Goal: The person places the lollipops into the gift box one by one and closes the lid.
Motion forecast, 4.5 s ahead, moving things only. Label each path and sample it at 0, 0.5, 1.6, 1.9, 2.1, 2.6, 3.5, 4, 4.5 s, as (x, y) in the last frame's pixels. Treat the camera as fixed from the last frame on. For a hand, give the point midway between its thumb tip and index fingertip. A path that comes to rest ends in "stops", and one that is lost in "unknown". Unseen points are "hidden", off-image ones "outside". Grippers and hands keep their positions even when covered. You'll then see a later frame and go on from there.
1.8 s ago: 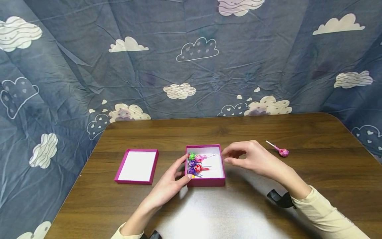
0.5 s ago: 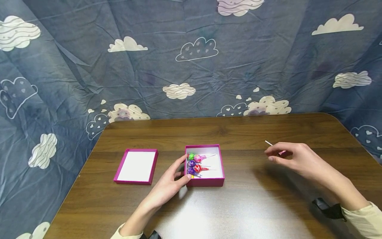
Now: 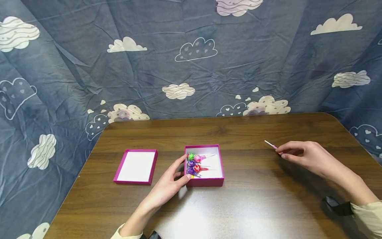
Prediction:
pink and red lollipop: (280, 151) (280, 151) (272, 163) (270, 161) (267, 158) (259, 156) (243, 159) (236, 162) (233, 162)
right hand: (283, 153) (282, 152) (273, 163) (271, 162) (268, 159) (260, 157) (244, 161) (237, 162) (235, 163)

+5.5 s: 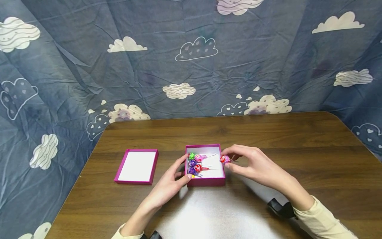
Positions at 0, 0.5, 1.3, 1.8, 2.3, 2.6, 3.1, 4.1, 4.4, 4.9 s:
pink and red lollipop: (226, 159) (215, 160) (200, 167) (200, 174) stops
left hand: (196, 164) (196, 163) (196, 163) (196, 164) (196, 164) (196, 164) (196, 164) (190, 161) (173, 161) (136, 161)
right hand: (229, 160) (217, 161) (203, 169) (207, 174) (206, 175) (206, 174) (207, 172) (208, 165) (191, 171) (161, 177)

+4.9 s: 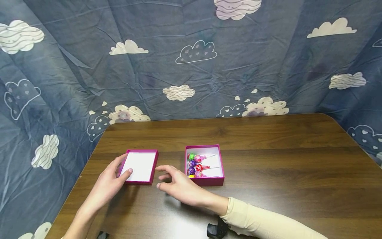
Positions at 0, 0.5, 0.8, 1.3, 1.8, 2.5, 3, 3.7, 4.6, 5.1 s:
magenta square box lid: (137, 167) (137, 166) (137, 168) (135, 177) (131, 179) (139, 169) (164, 166) (191, 154) (204, 157) (205, 160)
left hand: (137, 161) (129, 167) (128, 170) (125, 175) (121, 176) (125, 169) (149, 160) (173, 155) (190, 156) (192, 160)
right hand: (162, 176) (160, 171) (159, 171) (156, 178) (153, 181) (169, 166) (191, 160) (216, 149) (226, 150) (227, 155)

